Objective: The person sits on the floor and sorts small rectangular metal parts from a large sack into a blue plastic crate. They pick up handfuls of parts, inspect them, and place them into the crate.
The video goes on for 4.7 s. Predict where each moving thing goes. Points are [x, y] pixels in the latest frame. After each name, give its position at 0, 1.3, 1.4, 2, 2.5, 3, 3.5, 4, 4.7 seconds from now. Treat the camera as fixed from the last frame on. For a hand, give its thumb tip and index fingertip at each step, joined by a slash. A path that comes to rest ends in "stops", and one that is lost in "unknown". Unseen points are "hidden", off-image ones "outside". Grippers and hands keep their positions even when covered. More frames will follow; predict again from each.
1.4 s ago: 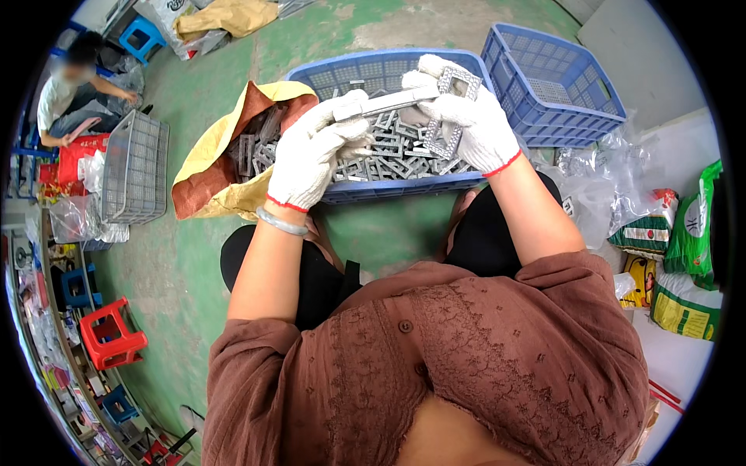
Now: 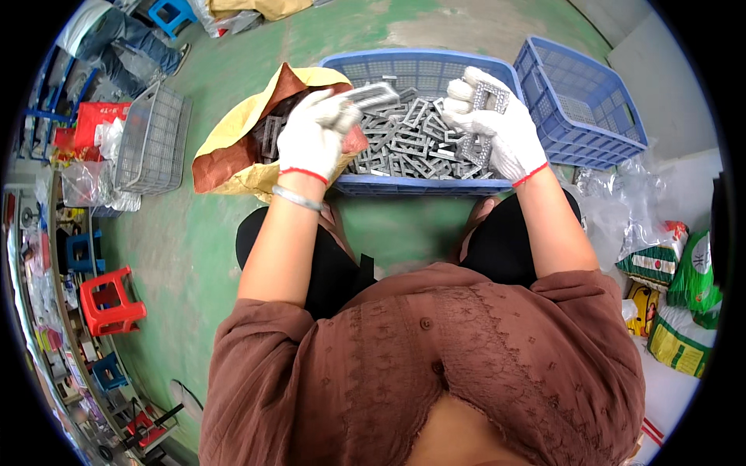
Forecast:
yellow woven sack with orange lining: [254, 137] [254, 137] [254, 137] [254, 137] [254, 137] [254, 137] [286, 129] [291, 139] [260, 142]
rectangular metal frame: [483, 122] [442, 114] [445, 114] [440, 111] [402, 123] hidden hidden hidden hidden
left hand: [329, 105]/[330, 90] [397, 113]/[423, 126] [405, 111]/[426, 121] [414, 132]/[405, 112] [394, 136]/[386, 108] [390, 137]/[381, 117] [335, 152]/[313, 112] [267, 188]/[252, 142] [204, 188]/[205, 185]
right hand: [468, 116]/[467, 75] [514, 61]/[441, 65] [512, 61]/[442, 65] [493, 60]/[448, 78] [458, 104]/[435, 86] [611, 169]/[616, 161] [597, 213]/[611, 209] [486, 132]/[496, 118] [305, 120]/[308, 119]

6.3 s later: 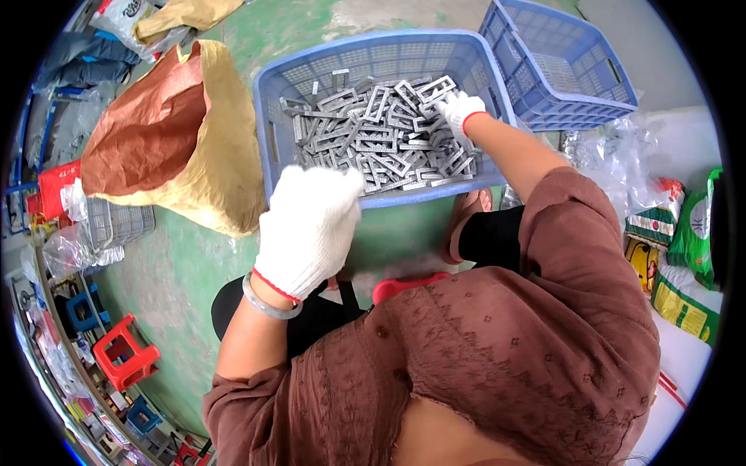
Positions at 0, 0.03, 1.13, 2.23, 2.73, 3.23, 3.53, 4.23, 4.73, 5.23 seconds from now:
bunch of rectangular metal frames: [438, 100] [438, 100] [441, 100] [423, 96] [431, 102] [429, 142] [436, 132] [438, 137] [429, 148] [411, 101]
rectangular metal frame: hidden hidden hidden hidden [422, 97] [468, 95] [488, 72] [468, 91] [479, 93] [594, 33]
left hand: [350, 201]/[350, 196] [349, 207]/[349, 200] [350, 216]/[343, 200] [355, 206]/[352, 191] [406, 159]/[358, 80] [454, 130]/[426, 33] [420, 64]/[409, 26] [437, 161]/[409, 82] [443, 148]/[412, 120] [582, 62]/[540, 57]
right hand: [462, 136]/[445, 106] [459, 134]/[441, 104] [443, 137]/[422, 113] [427, 92]/[423, 82] [447, 86]/[431, 68] [528, 78]/[495, 65] [582, 70]/[486, 29] [555, 64]/[471, 47] [551, 63]/[465, 46] [528, 48]/[447, 35]

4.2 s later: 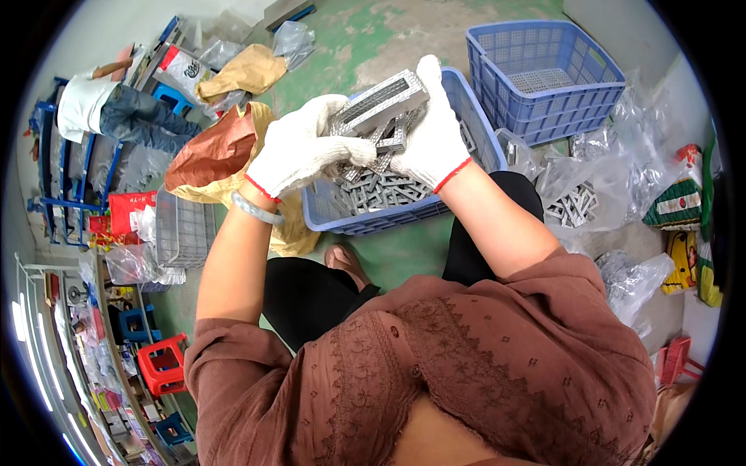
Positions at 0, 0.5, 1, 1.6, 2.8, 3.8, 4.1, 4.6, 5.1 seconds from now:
bunch of rectangular metal frames: [382, 140] [377, 148] [376, 123] [378, 102] [413, 90] [383, 137] [380, 134] [378, 146] [376, 153]
rectangular metal frame: [379, 103] [379, 101] [390, 32] [610, 193] hidden hidden hidden hidden hidden
rectangular metal frame: hidden hidden hidden hidden hidden [379, 97] [373, 92] [354, 97] [343, 100]
left hand: [365, 146]/[352, 110] [348, 131]/[349, 128] [348, 60]/[355, 68] [592, 194]/[586, 177] [603, 177]/[597, 142] [357, 131]/[352, 89] [342, 120]/[343, 95] [292, 107]/[316, 92] [269, 102]/[303, 83]
right hand: [432, 61]/[374, 77] [426, 62]/[372, 78] [417, 61]/[373, 76] [420, 52]/[377, 50] [466, 58]/[415, 45] [428, 56]/[389, 75] [419, 60]/[386, 82] [408, 71]/[372, 93] [396, 83]/[376, 99]

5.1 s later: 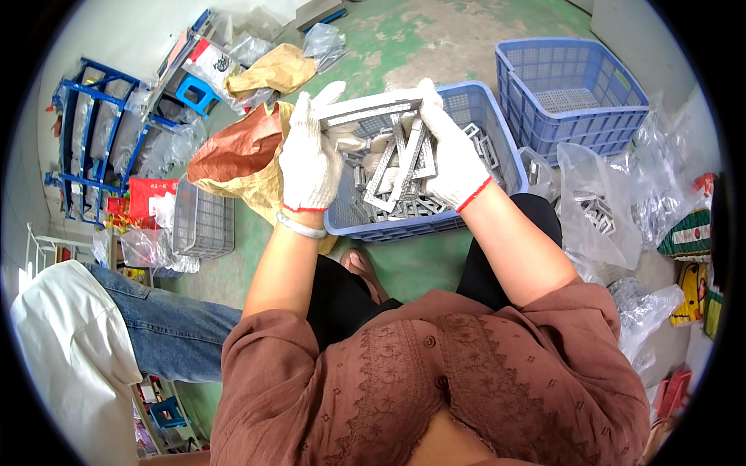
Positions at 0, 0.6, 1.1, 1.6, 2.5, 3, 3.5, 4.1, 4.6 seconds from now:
bunch of rectangular metal frames: [400, 163] [399, 166] [399, 164] [400, 165] [395, 173] [400, 149] [410, 128] stops
rectangular metal frame: [371, 108] [368, 111] [368, 112] [365, 115] [347, 129] hidden hidden hidden hidden
rectangular metal frame: hidden hidden hidden hidden hidden [405, 160] [408, 143] [401, 142] [398, 161]
left hand: [298, 104]/[332, 88] [299, 111]/[312, 89] [305, 112]/[317, 92] [303, 114]/[327, 96] [317, 131]/[296, 83] [250, 120]/[231, 114] [406, 184]/[383, 150] [394, 180]/[383, 165] [375, 181]/[371, 167]
right hand: [424, 95]/[404, 109] [421, 108]/[408, 118] [420, 109]/[405, 119] [417, 116]/[397, 111] [411, 115]/[395, 115] [432, 95]/[412, 109] [458, 86]/[410, 110] [453, 83]/[418, 110] [435, 94]/[418, 109]

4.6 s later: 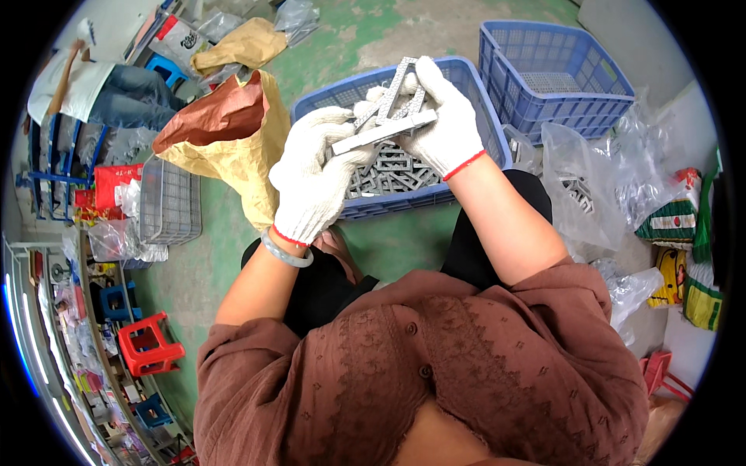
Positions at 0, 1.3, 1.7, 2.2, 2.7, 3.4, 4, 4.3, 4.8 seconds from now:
bunch of rectangular metal frames: [394, 99] [392, 99] [398, 93] [396, 135] [393, 138] [401, 146] [387, 164] stops
rectangular metal frame: [385, 132] [368, 142] [360, 146] [344, 125] [344, 127] [355, 124] [345, 130] stops
left hand: [359, 153]/[355, 137] [337, 162]/[337, 141] [335, 162]/[339, 140] [321, 147]/[318, 122] [316, 140]/[320, 117] [324, 133]/[329, 109] [318, 129]/[320, 97] [323, 125]/[328, 98] [328, 123]/[337, 102]
right hand: [426, 63]/[408, 77] [405, 74]/[388, 80] [412, 70]/[400, 75] [392, 98]/[384, 106] [395, 106]/[380, 107] [405, 112]/[388, 111] [392, 129]/[377, 132] [389, 133]/[377, 134] [388, 140]/[376, 136]

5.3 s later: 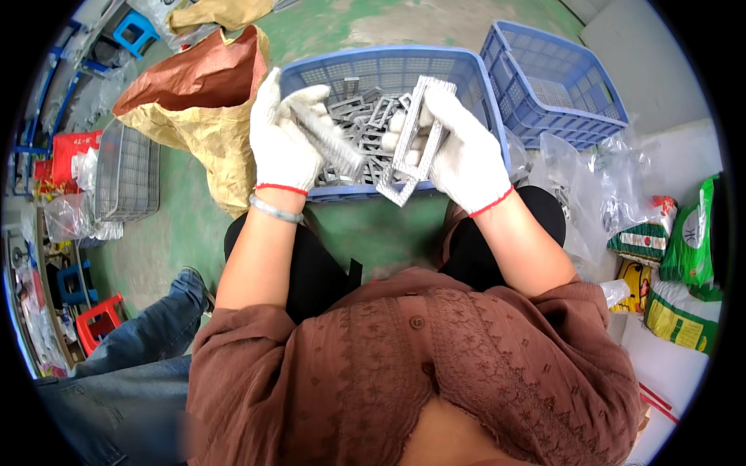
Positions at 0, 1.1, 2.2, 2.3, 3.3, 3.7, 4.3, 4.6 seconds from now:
rectangular metal frame: [326, 140] hidden hidden hidden [351, 190] [247, 111] [362, 208] [363, 190]
rectangular metal frame: [423, 126] [396, 104] [397, 129] [396, 129] [384, 108] [222, 98] hidden hidden
rectangular metal frame: [404, 172] [440, 147] [441, 154] [442, 154] [447, 151] [449, 132] [437, 107] [419, 106]
left hand: [279, 79]/[322, 89] [397, 143]/[380, 116] [381, 148]/[377, 111] [380, 148]/[377, 111] [375, 128]/[379, 114] [179, 70]/[191, 60] [416, 137]/[412, 135] [390, 132]/[386, 107]
right hand: [443, 95]/[415, 103] [452, 73]/[424, 86] [430, 139]/[416, 102] [429, 139]/[416, 102] [432, 118]/[425, 99] [452, 79]/[437, 78] [488, 69]/[461, 50] [482, 69]/[447, 52]

